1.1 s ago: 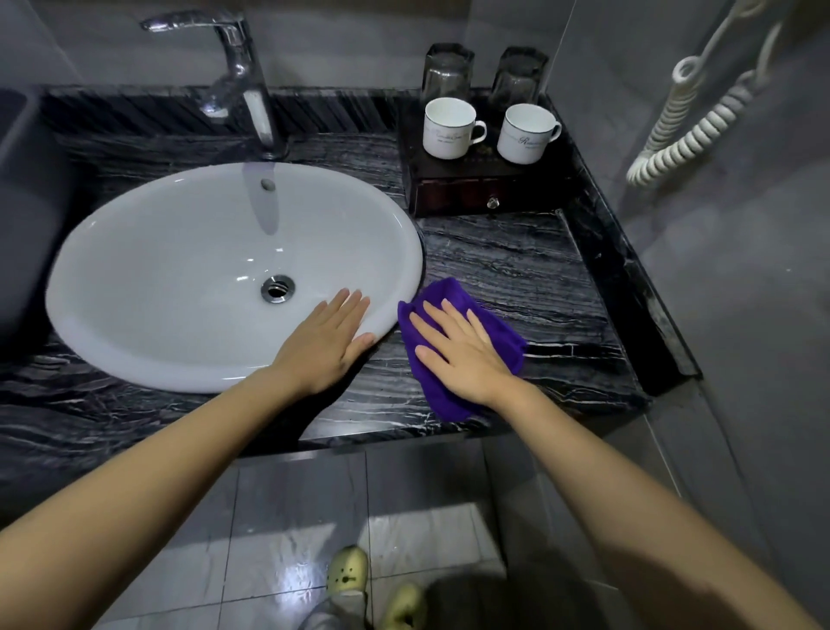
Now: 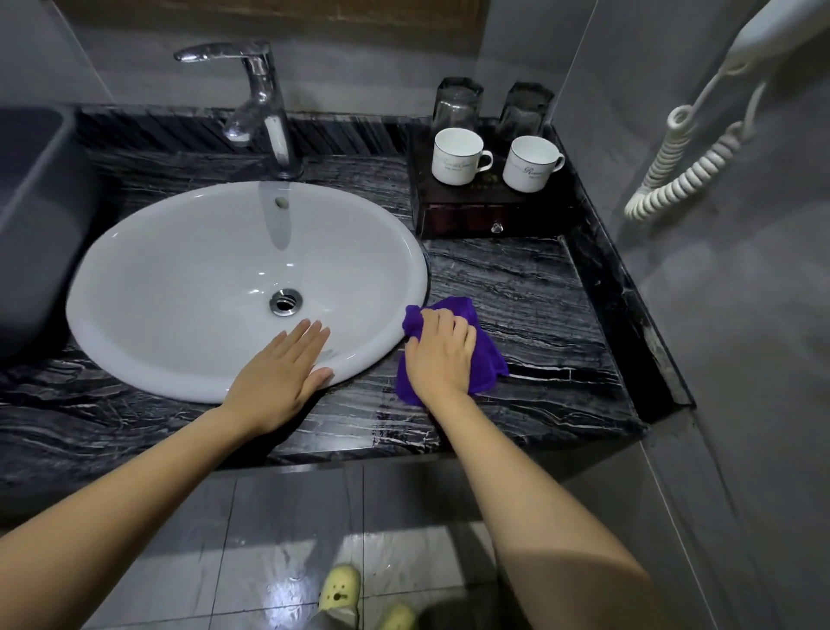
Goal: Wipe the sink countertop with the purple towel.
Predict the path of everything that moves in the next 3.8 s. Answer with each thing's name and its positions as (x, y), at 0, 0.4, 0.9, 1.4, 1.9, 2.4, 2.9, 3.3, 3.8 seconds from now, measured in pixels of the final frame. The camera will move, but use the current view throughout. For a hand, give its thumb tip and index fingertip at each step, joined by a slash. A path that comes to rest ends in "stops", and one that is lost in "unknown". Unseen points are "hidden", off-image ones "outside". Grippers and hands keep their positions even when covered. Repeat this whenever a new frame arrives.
purple towel: (450, 349) (481, 313) (431, 378) (425, 394) (459, 371) (318, 443) (315, 449) (185, 449) outside
left hand: (327, 368)/(323, 323) (327, 368)/(324, 324) (328, 368)/(324, 325) (318, 372)/(306, 331) (295, 373)/(282, 341) (268, 376)/(268, 345) (298, 447)/(277, 423) (167, 465)/(159, 439) outside
right hand: (415, 338)/(425, 311) (447, 287)/(474, 259) (421, 402)/(423, 341) (387, 401)/(387, 372) (425, 353)/(438, 326) (283, 420)/(321, 378) (322, 425)/(298, 392) (195, 433)/(194, 412) outside

